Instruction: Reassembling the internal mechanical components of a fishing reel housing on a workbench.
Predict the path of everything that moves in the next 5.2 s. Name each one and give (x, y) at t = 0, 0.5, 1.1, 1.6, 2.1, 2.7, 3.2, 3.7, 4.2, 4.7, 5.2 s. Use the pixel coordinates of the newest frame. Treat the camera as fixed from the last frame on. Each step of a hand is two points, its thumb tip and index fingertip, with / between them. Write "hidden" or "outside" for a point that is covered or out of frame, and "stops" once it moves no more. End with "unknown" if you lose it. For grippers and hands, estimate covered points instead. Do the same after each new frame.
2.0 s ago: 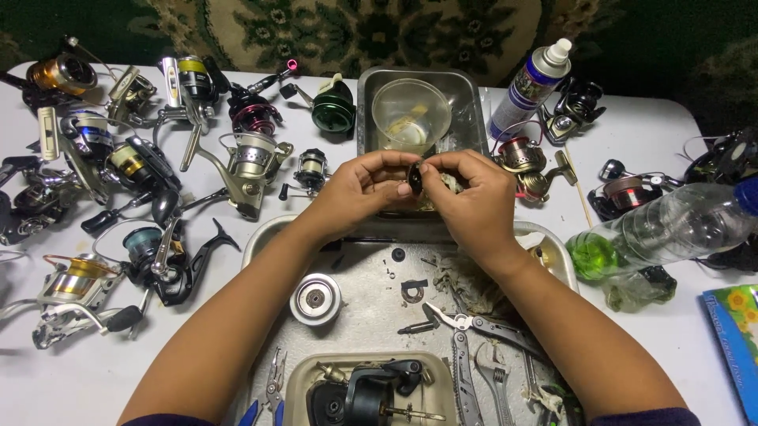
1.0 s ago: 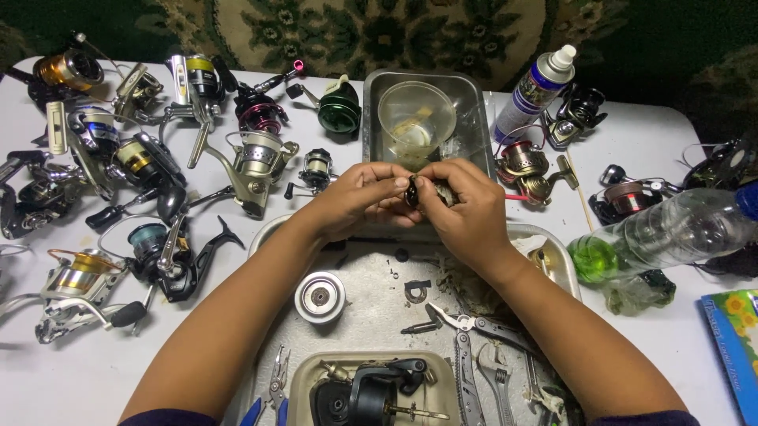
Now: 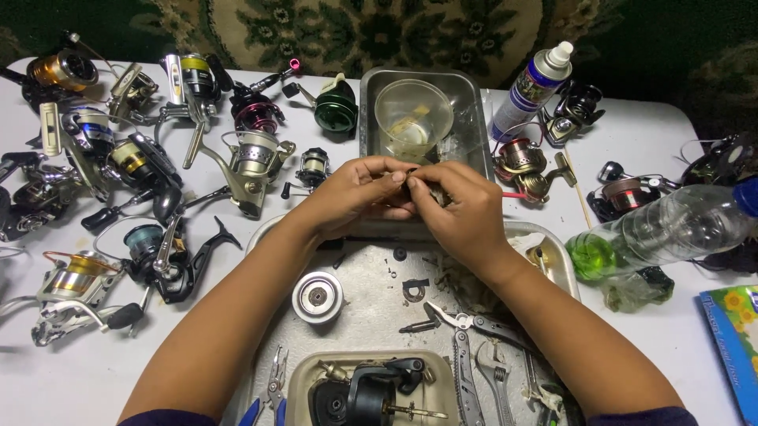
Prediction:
round black reel cap: (407, 185) (414, 178) (408, 189) (410, 182) (410, 183) (407, 174) (401, 164) (406, 166) (392, 156) stops
dirty tissue scrap: (436, 193) (441, 185) (443, 193) (452, 187) (444, 189) hidden hidden (453, 192) (484, 234) (500, 254) (491, 275)
left hand: (404, 175)/(418, 172) (411, 184)/(418, 160) (403, 177)/(422, 178) (396, 177)/(420, 173) (406, 181)/(423, 176) (392, 176)/(414, 161) (389, 169)/(403, 139) (397, 176)/(408, 143) (381, 170)/(391, 137) stops
right hand: (413, 177)/(410, 178) (420, 170)/(418, 170) (414, 181)/(411, 178) (427, 169)/(424, 168) (420, 180)/(417, 177) (450, 156)/(440, 143) (430, 172)/(431, 164) (419, 180)/(415, 177) (476, 212)/(472, 201) (516, 282)/(506, 238) (512, 290)/(496, 271)

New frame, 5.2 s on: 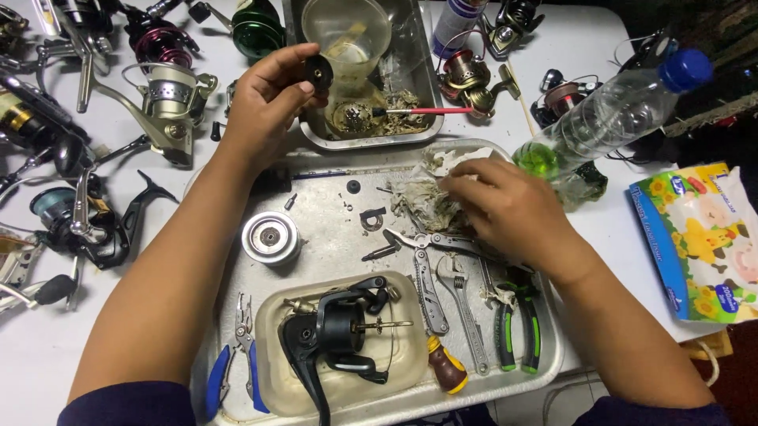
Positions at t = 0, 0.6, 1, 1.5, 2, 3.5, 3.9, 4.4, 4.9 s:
round black reel cap: (317, 73) (324, 73) (338, 80) (332, 81) (347, 96) (361, 112) (363, 117) hidden hidden
dirty tissue scrap: (441, 189) (443, 170) (430, 140) (415, 155) (400, 137) (395, 125) (395, 131) (394, 137) (397, 170)
left hand: (309, 86)/(316, 50) (314, 91)/(324, 55) (327, 92)/(332, 51) (320, 93)/(328, 53) (338, 112)/(347, 74) (356, 130)/(359, 92) (354, 122)/(362, 97) (356, 124)/(370, 113) (355, 121)/(369, 109)
right hand: (462, 201)/(445, 184) (464, 169)/(458, 160) (419, 97)/(408, 69) (385, 86)/(369, 65) (395, 88)/(382, 108) (368, 116)/(362, 112) (373, 123)/(367, 118) (373, 131)/(366, 126) (374, 123)/(366, 122)

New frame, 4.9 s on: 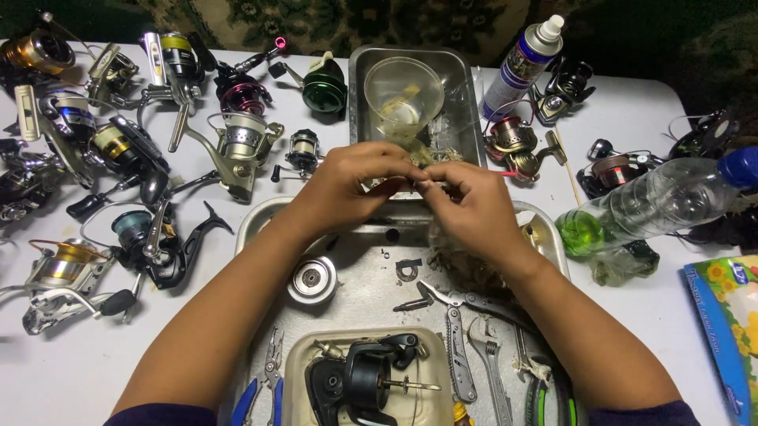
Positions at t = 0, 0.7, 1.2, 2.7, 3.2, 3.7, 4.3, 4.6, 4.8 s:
dirty tissue scrap: (441, 231) (440, 187) (436, 219) (438, 188) (422, 200) (449, 247) hidden hidden hidden
left hand: (407, 182)/(421, 174) (399, 179)/(413, 159) (409, 177)/(427, 172) (393, 174)/(401, 154) (392, 172)/(390, 152) (392, 181)/(394, 163) (405, 182)/(410, 167) (400, 179)/(407, 149) (396, 174)/(408, 155)
right hand: (424, 185)/(416, 183) (419, 177)/(419, 174) (424, 184)/(417, 184) (414, 180)/(414, 179) (428, 177)/(423, 177) (430, 216)/(436, 212) (433, 173)/(422, 151) (422, 175)/(417, 154) (423, 175)/(426, 163)

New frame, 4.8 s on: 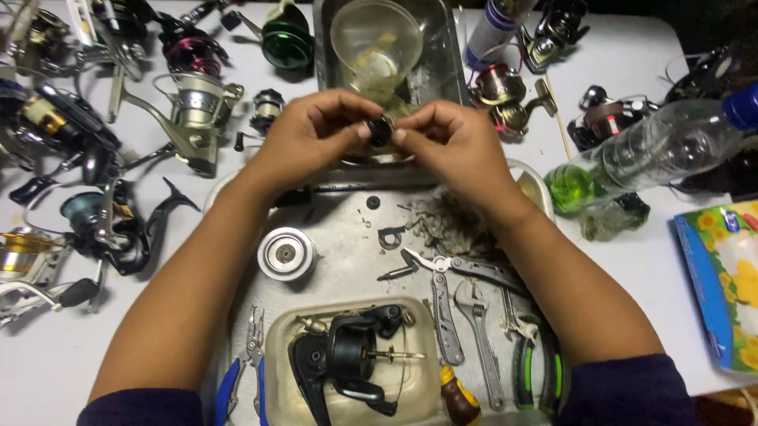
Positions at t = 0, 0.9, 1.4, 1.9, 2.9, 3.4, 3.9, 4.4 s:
dirty tissue scrap: hidden (453, 213) (462, 198) (427, 167) (392, 153) (386, 151) (390, 147) (397, 138)
left hand: (368, 135)/(380, 112) (361, 134)/(371, 105) (363, 139)/(376, 108) (359, 140)/(373, 106) (374, 141)/(388, 111) (370, 137)/(382, 108) (371, 144)/(383, 96) (374, 144)/(390, 114)
right hand: (397, 133)/(401, 120) (462, 220)/(457, 205) (476, 205)/(474, 199) (422, 153)/(405, 144) (390, 146)/(395, 115) (387, 125)/(381, 115) (384, 128)/(385, 120) (388, 119)/(385, 127)

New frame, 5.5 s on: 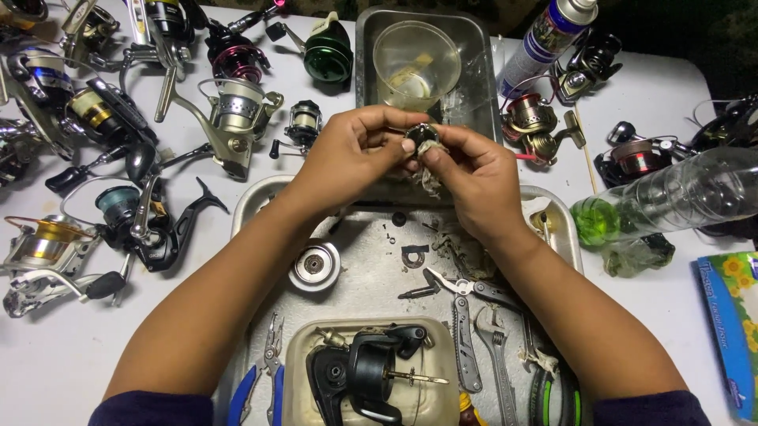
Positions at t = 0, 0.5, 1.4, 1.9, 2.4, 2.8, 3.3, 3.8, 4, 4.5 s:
dirty tissue scrap: (429, 168) (434, 160) (441, 178) (447, 164) (462, 155) (444, 158) (444, 156) (440, 152) stops
left hand: (409, 146)/(422, 119) (409, 145)/(420, 121) (416, 151)/(424, 152) (417, 150)/(418, 158) (405, 140)/(412, 141) (415, 142)/(416, 124) (430, 159)/(428, 128) (425, 149)/(425, 126) (421, 145)/(422, 124) (420, 144)/(420, 127)
right hand: (426, 148)/(427, 127) (454, 131)/(442, 121) (438, 144)/(436, 144) (451, 135)/(446, 127) (479, 127)/(479, 117) (455, 146)/(458, 122) (446, 140)/(450, 124) (444, 141)/(438, 125) stops

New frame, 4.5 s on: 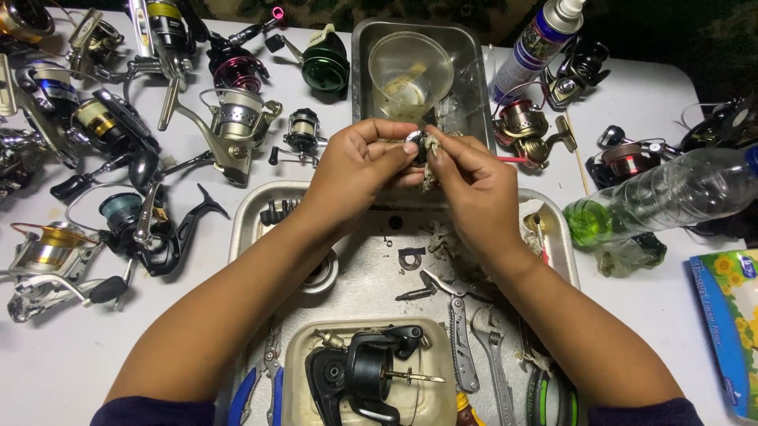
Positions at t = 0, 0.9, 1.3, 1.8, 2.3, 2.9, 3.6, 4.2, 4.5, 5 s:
round black reel cap: (417, 146) (453, 182) (425, 146) (423, 146) (422, 161) (384, 209) (354, 247) stops
dirty tissue scrap: (430, 159) (437, 142) (435, 147) (438, 140) (531, 161) (488, 221) hidden hidden hidden hidden
left hand: (414, 150)/(414, 134) (443, 182)/(448, 161) (420, 155)/(423, 138) (421, 154)/(424, 136) (415, 166)/(422, 154) (360, 243)/(367, 237) (360, 184)/(370, 178) (344, 158)/(355, 152) (363, 159)/(375, 147) (434, 192)/(442, 182)
right hand: (434, 150)/(430, 128) (440, 132)/(445, 124) (422, 167)/(431, 159) (437, 150)/(441, 146) (537, 164)/(540, 156) (507, 224)/(506, 209) (424, 134)/(428, 139) (418, 143)/(424, 148) (411, 135)/(410, 137) (440, 184)/(448, 180)

